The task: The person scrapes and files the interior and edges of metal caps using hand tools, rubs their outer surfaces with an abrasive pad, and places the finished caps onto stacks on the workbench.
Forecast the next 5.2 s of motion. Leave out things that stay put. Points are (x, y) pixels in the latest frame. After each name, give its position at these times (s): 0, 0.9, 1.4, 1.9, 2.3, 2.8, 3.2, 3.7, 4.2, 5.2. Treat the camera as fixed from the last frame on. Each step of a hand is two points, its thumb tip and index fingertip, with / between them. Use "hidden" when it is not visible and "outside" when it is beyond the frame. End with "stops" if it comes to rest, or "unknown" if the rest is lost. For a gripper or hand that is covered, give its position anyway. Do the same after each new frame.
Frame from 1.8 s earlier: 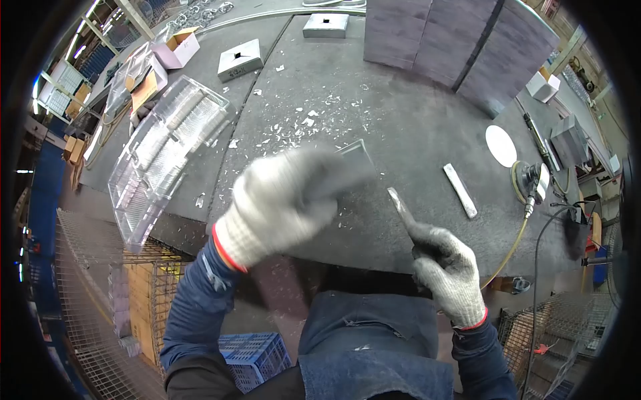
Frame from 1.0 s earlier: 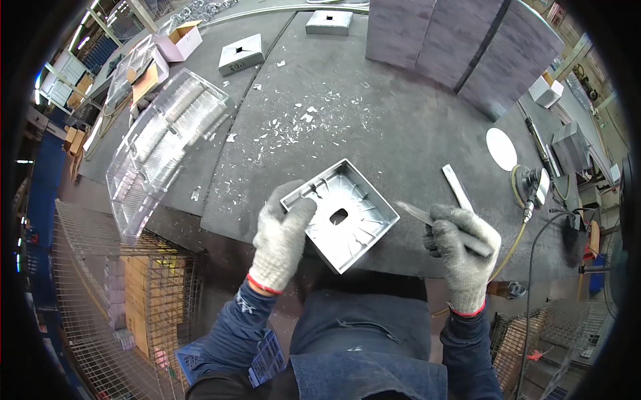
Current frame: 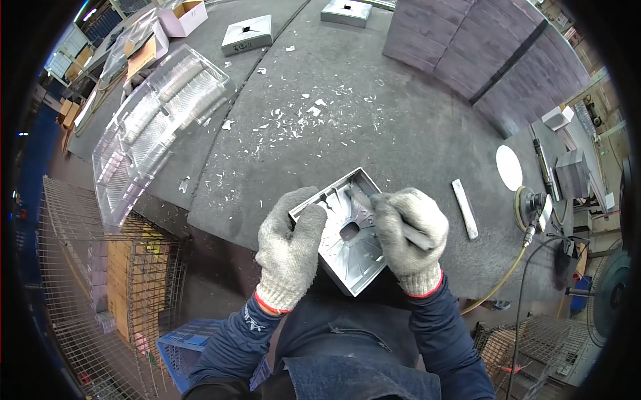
square metal cap with center hole: (349, 231) (352, 236) (353, 236) (340, 213) (356, 221) (354, 222) (354, 222) (353, 221) (363, 227) (358, 235)
long metal scraper: (393, 218) (421, 260) (417, 253) (425, 236) (401, 209) (409, 215) (407, 211) (409, 216) (420, 209) (411, 215)
left hand: (320, 209)/(317, 196) (313, 207)/(315, 198) (314, 208)/(317, 199) (314, 254)/(288, 223) (340, 240)/(334, 228) (336, 242)/(332, 226) (338, 243)/(331, 229) (340, 240)/(330, 230) (340, 247)/(316, 205) (337, 253)/(342, 240)
right hand: (377, 208)/(378, 202) (407, 246)/(407, 241) (413, 244)/(412, 243) (419, 228)/(422, 221) (392, 197)/(394, 192) (397, 199)/(394, 199) (412, 195)/(405, 192) (389, 194)/(387, 194) (434, 199)/(419, 195) (392, 216)/(398, 198)

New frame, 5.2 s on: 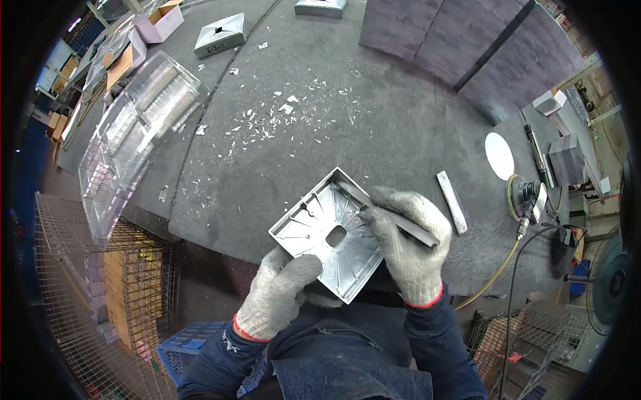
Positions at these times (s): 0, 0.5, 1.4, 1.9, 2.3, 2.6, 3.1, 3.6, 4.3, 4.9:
square metal cap with center hole: (335, 236) (336, 236) (336, 233) (350, 243) (350, 242) (350, 241) (350, 240) (338, 247) (346, 241) (344, 241)
long metal scraper: (389, 214) (393, 219) (415, 250) (402, 258) (388, 249) (393, 253) (401, 249) (395, 243) (393, 220) (382, 221)
left hand: (312, 257)/(320, 242) (315, 259)/(322, 250) (324, 270)/(320, 242) (307, 251)/(322, 250) (310, 252)/(325, 246) (310, 254)/(323, 248) (311, 253)/(323, 250) (295, 277)/(305, 258) (304, 245)/(309, 219) (300, 243)/(309, 218)
right hand: (368, 217)/(374, 197) (370, 207)/(373, 203) (393, 236)/(397, 228) (385, 250)/(391, 242) (375, 246)/(379, 242) (376, 247)/(380, 241) (385, 239)/(390, 238) (382, 234)/(384, 230) (381, 212)/(383, 208) (365, 217)/(371, 209)

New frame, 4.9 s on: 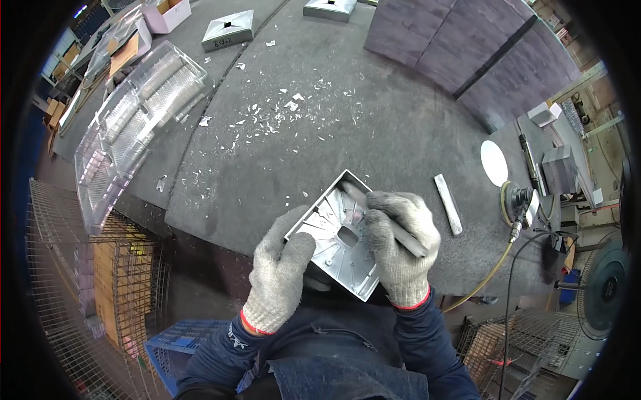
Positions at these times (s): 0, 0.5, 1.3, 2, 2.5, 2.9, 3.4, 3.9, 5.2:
square metal cap with center hole: (346, 236) (346, 235) (349, 224) (322, 209) (325, 197) (323, 198) (323, 197) (325, 200) (294, 190)
long metal scraper: (383, 218) (404, 228) (383, 177) stops
flat white abrasive strip: (448, 204) (448, 204) (415, 209) (365, 216) (358, 207) (353, 201) hidden hidden (333, 208)
left hand: (303, 236)/(310, 214) (303, 234)/(309, 212) (319, 290)/(337, 261) (292, 185)/(293, 180) (312, 173)/(301, 176) (313, 174)/(298, 186) (310, 171)/(302, 179) (308, 175)/(303, 184) (312, 238)/(271, 210)
right hand: (368, 213)/(374, 205) (382, 218)/(387, 215) (419, 196)/(433, 156) (368, 247)/(370, 208) (366, 235)/(359, 205) (372, 233)/(362, 210) (366, 230)/(350, 203) (369, 216)/(360, 193) (341, 240)/(338, 197)

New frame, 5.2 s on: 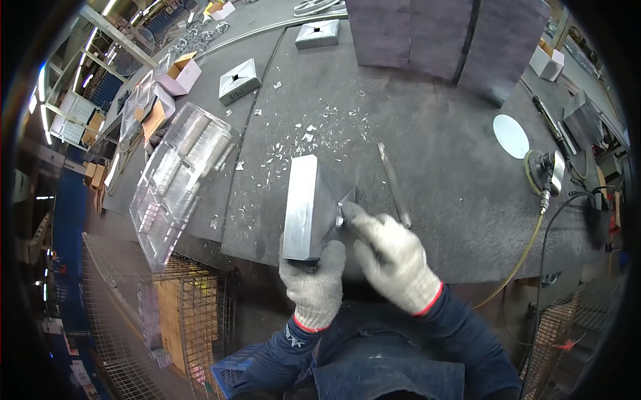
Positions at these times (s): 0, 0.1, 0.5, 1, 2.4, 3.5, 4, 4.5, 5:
square metal cap with center hole: (317, 208) (321, 208) (318, 206) (319, 206) (303, 217) (307, 241) (309, 239) (308, 220) (318, 243)
flat white abrasive strip: (342, 217) (345, 220) (342, 207) (342, 207) (330, 227) (327, 231) (352, 240) (269, 241) (366, 174)
left hand: (336, 245)/(302, 228) (342, 243)/(306, 223) (340, 239)/(302, 219) (340, 238)/(300, 226) (275, 232)/(284, 217) (272, 226)/(281, 220) (279, 221)/(295, 214) (255, 236)/(274, 211) (261, 232)/(276, 225)
right hand: (362, 243)/(347, 207) (358, 265)/(344, 226) (352, 243)/(341, 209) (352, 248)/(340, 216) (344, 244)/(327, 222) (356, 242)/(330, 228) (374, 260)/(359, 234) (310, 269)/(269, 232) (382, 195)/(370, 168)

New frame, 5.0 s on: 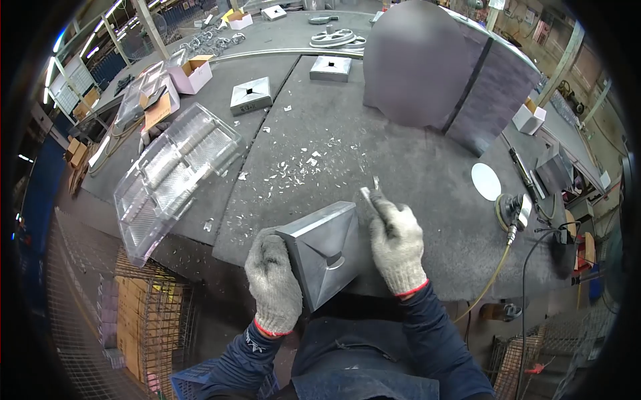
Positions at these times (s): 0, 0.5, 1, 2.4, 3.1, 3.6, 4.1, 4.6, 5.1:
square metal cap with center hole: (322, 253) (319, 248) (318, 247) (322, 252) (352, 80) (391, 12) (404, 12) stops
flat white abrasive strip: (369, 199) (301, 234) (302, 217) (343, 275) (437, 243) (428, 239) stops
left hand: (272, 236)/(284, 233) (298, 215)/(308, 210) (299, 219)/(308, 213) (288, 226)/(305, 230) (335, 57)/(337, 51) outside/(383, 3) (411, 24)/(394, 5) (397, 30)/(388, 5) (320, 122)/(307, 110)
right hand: (379, 219)/(373, 194) (324, 255)/(297, 229) (325, 238)/(298, 214) (361, 296)/(355, 272) (437, 264)/(444, 238) (433, 257)/(438, 228) (431, 259)/(434, 229) stops

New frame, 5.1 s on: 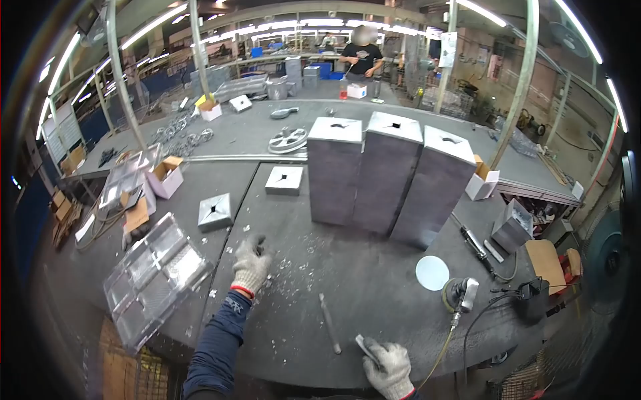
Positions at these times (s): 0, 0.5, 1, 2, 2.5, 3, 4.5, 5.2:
long metal scraper: (330, 323) (330, 323) (330, 323) (343, 373) (314, 334) (329, 371) (324, 372) (338, 371)
flat white abrasive strip: (365, 346) (366, 341) (370, 306) (380, 309) stops
square metal cap with center hole: (284, 180) (284, 180) (288, 175) (276, 354) (284, 354) (285, 344) (292, 345) (290, 340)
left hand: (270, 249)/(260, 237) (274, 229)/(259, 208) (299, 184)/(281, 174) (266, 368)/(236, 349) (265, 366)/(250, 346) (277, 355)/(246, 331) (289, 357)/(256, 338) (284, 350)/(254, 321)
right hand: (367, 358)/(367, 339) (367, 356)/(367, 337) (375, 315)/(372, 295) (354, 388)/(344, 371) (318, 352)/(314, 339) (337, 388)/(326, 373) (327, 388)/(317, 367) (345, 386)/(336, 367)

